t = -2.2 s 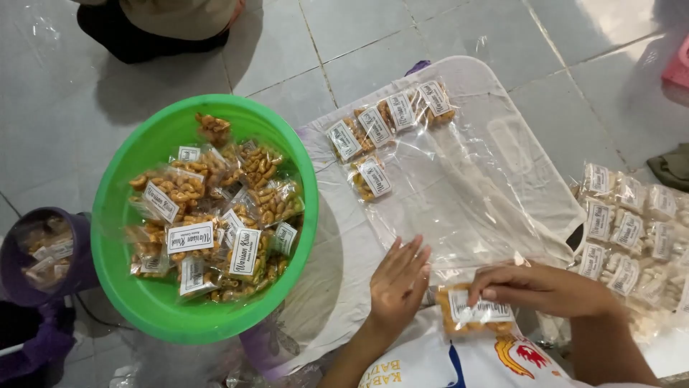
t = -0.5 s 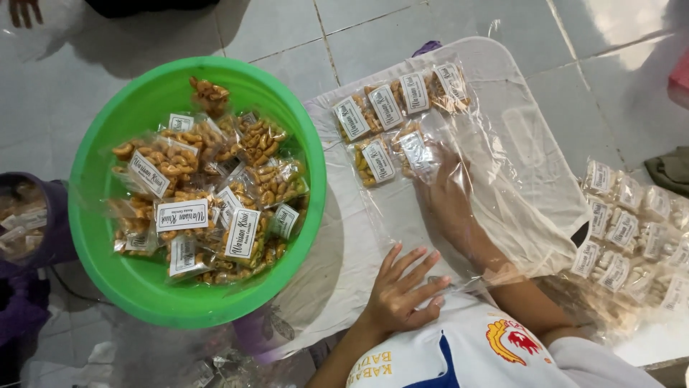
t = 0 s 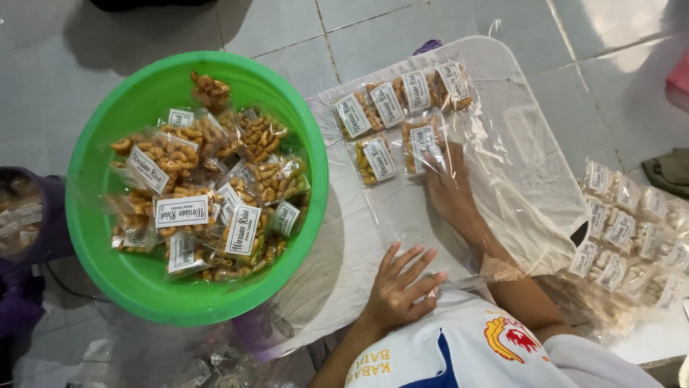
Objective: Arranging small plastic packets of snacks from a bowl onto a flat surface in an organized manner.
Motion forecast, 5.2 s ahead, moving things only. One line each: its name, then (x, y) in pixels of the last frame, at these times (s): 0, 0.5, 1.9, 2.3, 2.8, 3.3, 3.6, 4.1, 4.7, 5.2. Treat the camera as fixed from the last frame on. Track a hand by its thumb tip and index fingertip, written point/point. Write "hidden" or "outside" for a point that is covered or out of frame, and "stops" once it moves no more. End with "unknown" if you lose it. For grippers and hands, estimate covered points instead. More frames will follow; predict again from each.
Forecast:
labeled snack packet: (422, 148) (402, 143) (411, 150) stops
labeled snack packet: (243, 232) (243, 232) (243, 232) (248, 220) (296, 305) (425, 256) (428, 237) (436, 233) (481, 199) (510, 295)
left hand: (437, 293)/(444, 275) (434, 288)/(443, 273) (262, 232)/(216, 183) (254, 237)/(234, 206) (335, 315)/(289, 285) (417, 277)/(409, 253) (416, 257)/(383, 210) (423, 256)/(422, 239) (468, 308)/(450, 253) (466, 252)/(467, 241)
right hand: (428, 166)/(421, 148) (407, 152)/(423, 129) (601, 384)/(566, 377) (612, 380)/(555, 365) (538, 332)/(472, 262) (451, 264)/(440, 241) (446, 251)/(434, 220) (447, 238)/(433, 203) (502, 201)/(513, 176) (544, 320)/(514, 276)

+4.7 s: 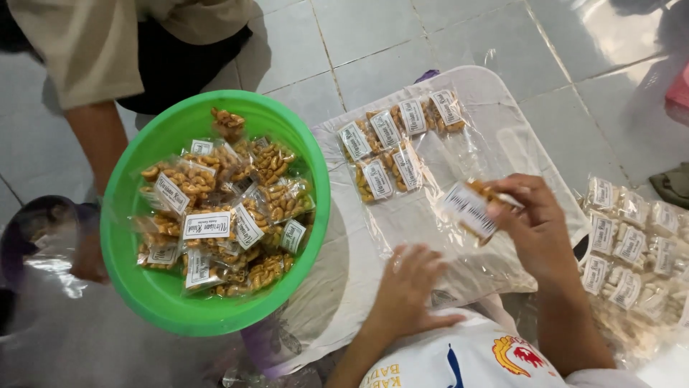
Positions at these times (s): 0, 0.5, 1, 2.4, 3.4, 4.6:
labeled snack packet: (472, 210) (496, 298) (466, 227) (431, 151) stops
left hand: (466, 317)/(446, 264) (457, 260)/(459, 250) (456, 263)/(458, 238) (461, 295)/(469, 275) (330, 280)/(330, 261) (409, 299)/(412, 299)
right hand: (492, 212)/(500, 188) (531, 322)/(500, 279) (489, 247)/(473, 216) (439, 158)/(439, 138) (463, 302)/(437, 269) (499, 324)/(422, 243)

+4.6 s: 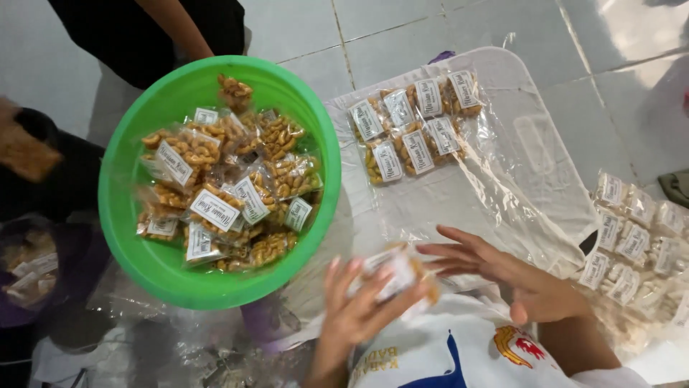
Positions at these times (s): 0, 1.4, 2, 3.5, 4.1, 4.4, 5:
labeled snack packet: (395, 277) (433, 250) (490, 246) (478, 138) (480, 131) (482, 132) (478, 138)
left hand: (417, 286)/(422, 286) (431, 263)/(417, 243) (439, 288)/(445, 269) (448, 285)/(455, 270) (447, 282)/(455, 268) (450, 285)/(457, 270) (382, 317)/(382, 283)
right hand: (525, 318)/(438, 231) (453, 254)/(440, 220) (515, 251)/(505, 230) (478, 161)/(473, 154) (476, 189)/(480, 165) (458, 186)/(471, 147) (490, 323)/(466, 298)

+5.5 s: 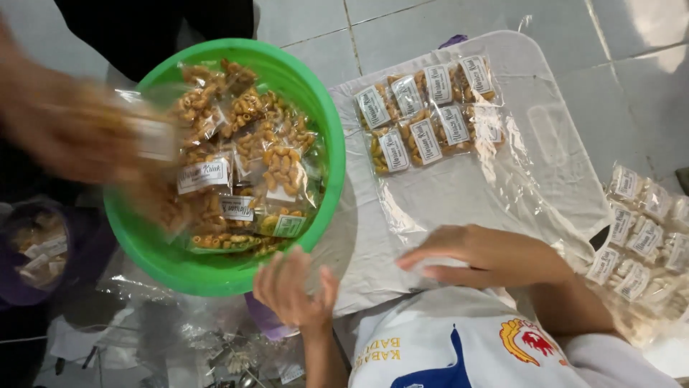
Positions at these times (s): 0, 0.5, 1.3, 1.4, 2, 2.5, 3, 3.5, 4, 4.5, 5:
labeled snack packet: (281, 224) (281, 224) (401, 245) (418, 246) (443, 203) (508, 340) (478, 238) (417, 201) (406, 193) (414, 197) (414, 197)
left hand: (318, 264)/(302, 256) (290, 228)/(260, 213) (399, 269)/(375, 247) (404, 256)/(378, 227) (431, 233)/(408, 201) (451, 269)/(453, 257) (447, 259)/(447, 250) (442, 284)/(440, 276) (441, 281)/(440, 274) (438, 285)/(440, 277) (301, 225)/(305, 203)
right hand: (429, 276)/(406, 265) (431, 273)/(410, 265) (410, 268)/(418, 218) (433, 257)/(436, 200) (457, 200)/(454, 172) (500, 315)/(486, 331) (500, 232)/(475, 222) (430, 209)/(442, 174) (417, 201)/(428, 186) (442, 245)/(436, 227) (531, 346)/(503, 338)

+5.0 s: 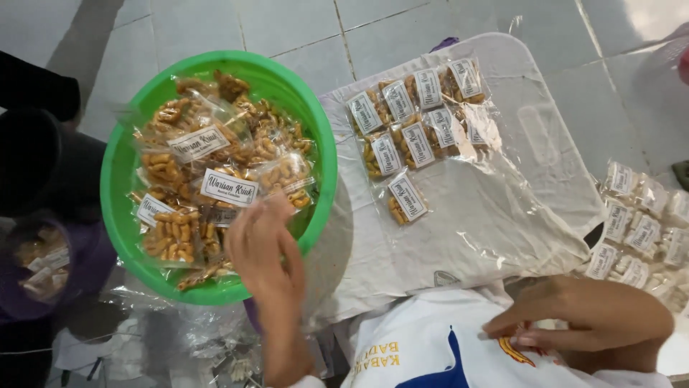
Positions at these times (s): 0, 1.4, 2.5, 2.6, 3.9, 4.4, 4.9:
labeled snack packet: (286, 180) (450, 240) (475, 265) (466, 254) (454, 179) (449, 180) (441, 183)
left hand: (289, 230)/(292, 208) (436, 288)/(407, 233) (429, 248)/(431, 234) (432, 254)/(432, 236) (439, 277)/(447, 261) (443, 282)/(449, 264) (447, 297)/(450, 269)
right hand: (519, 341)/(493, 335) (457, 252)/(442, 218) (503, 275)/(470, 258) (494, 262)/(474, 245) (466, 191)/(471, 164) (463, 191)/(471, 167) (454, 195)/(467, 164)

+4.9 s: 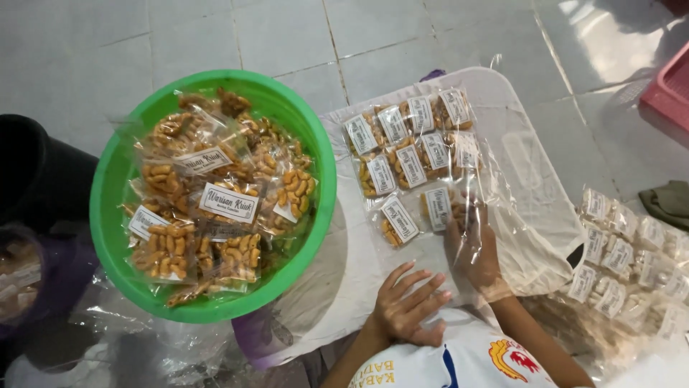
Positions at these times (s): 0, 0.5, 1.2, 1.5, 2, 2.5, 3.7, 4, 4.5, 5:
labeled snack packet: (203, 162) (203, 162) (203, 162) (203, 162) (203, 162) (203, 169) (439, 295) (432, 292) (422, 281) (522, 334)
left hand: (444, 321)/(447, 292) (416, 256)/(411, 231) (395, 252)/(387, 225) (398, 253)/(394, 230) (398, 257)/(393, 234) (257, 211)/(235, 174) (455, 323)/(414, 267) (436, 307)/(421, 286) (430, 291)/(406, 281) (445, 292)/(449, 274)
right hand: (449, 220)/(460, 192) (438, 218)/(447, 191) (418, 255)/(401, 229) (424, 245)/(429, 206) (433, 250)/(438, 211) (520, 338)/(486, 320) (451, 311)/(445, 268) (445, 320)/(448, 281) (442, 305)/(433, 272) (526, 325)/(498, 307)

